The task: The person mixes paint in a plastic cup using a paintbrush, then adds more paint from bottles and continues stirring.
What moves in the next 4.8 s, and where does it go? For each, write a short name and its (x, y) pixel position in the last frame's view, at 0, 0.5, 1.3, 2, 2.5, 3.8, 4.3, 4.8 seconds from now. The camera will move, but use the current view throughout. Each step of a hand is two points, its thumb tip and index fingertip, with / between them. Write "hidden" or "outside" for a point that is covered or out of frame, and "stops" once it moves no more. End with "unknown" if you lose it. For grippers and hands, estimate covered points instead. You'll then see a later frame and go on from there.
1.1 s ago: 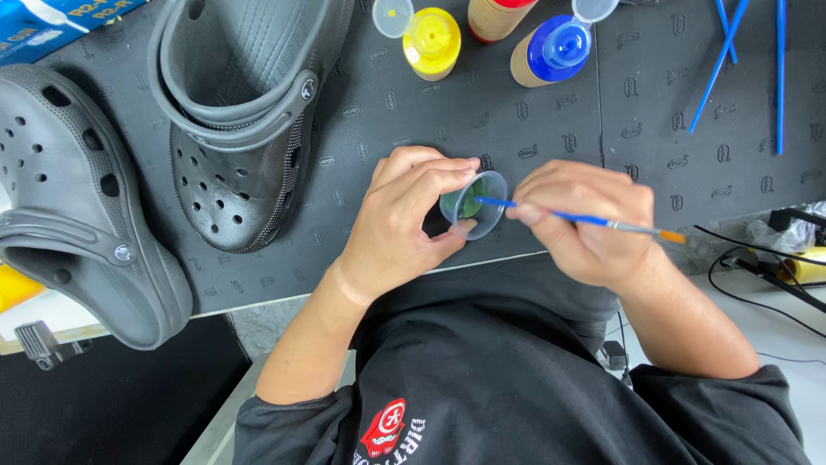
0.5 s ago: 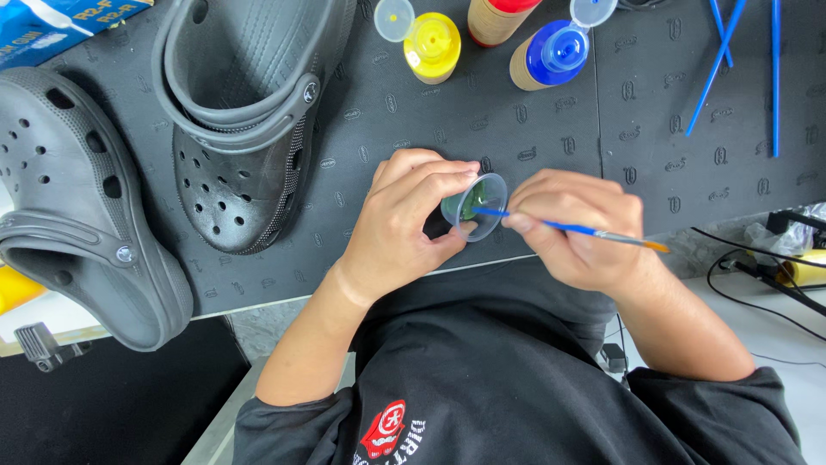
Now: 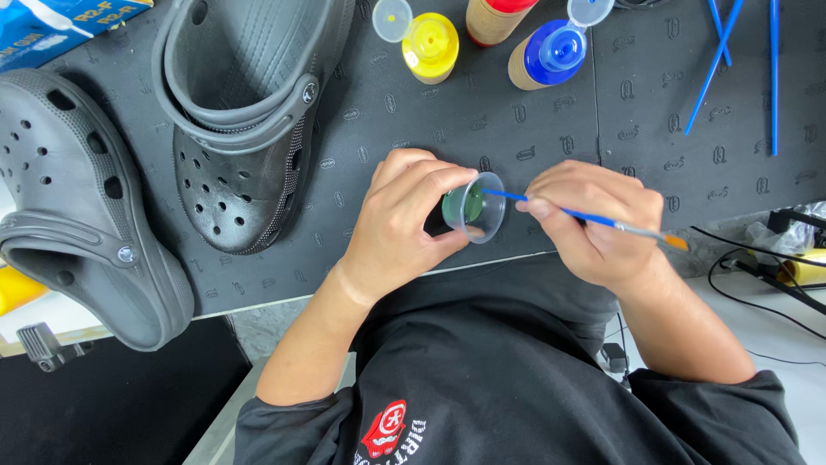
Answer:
blue paintbrush with orange bristles: (585, 217) (577, 228) (571, 226) (575, 214) (559, 226) (572, 228) (575, 230) (587, 231)
right hand: (531, 194)/(537, 197) (520, 216)/(527, 218) (509, 215)/(524, 218) (517, 194)/(526, 200) (503, 210)/(516, 208) (511, 216)/(523, 218) (524, 210)/(530, 213) (531, 214)/(540, 213)

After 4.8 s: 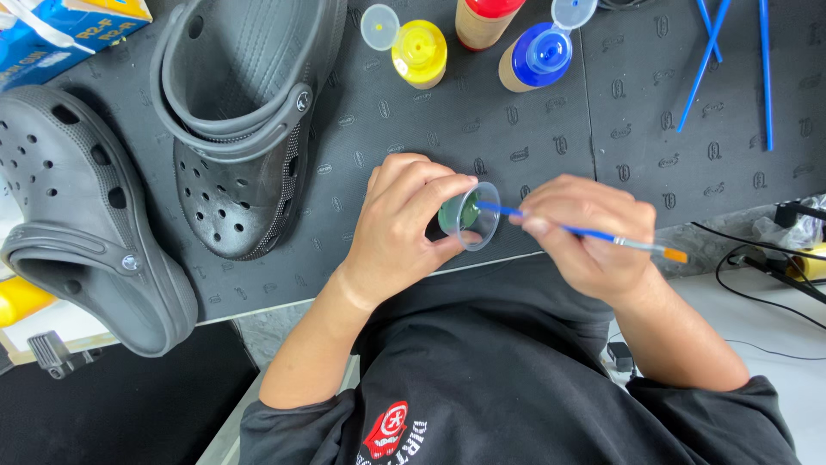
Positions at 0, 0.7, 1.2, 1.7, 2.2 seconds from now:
blue paintbrush with orange bristles: (580, 231) (570, 241) (568, 221) (566, 207) (563, 222)
left hand: (474, 245)/(471, 185) (474, 241)/(468, 184) (473, 234)/(468, 171) (459, 226)/(455, 179) (460, 223)/(462, 183)
right hand: (524, 215)/(533, 214) (509, 227)/(522, 228) (514, 203)/(522, 206) (509, 199)/(519, 201) (500, 215)/(514, 211)

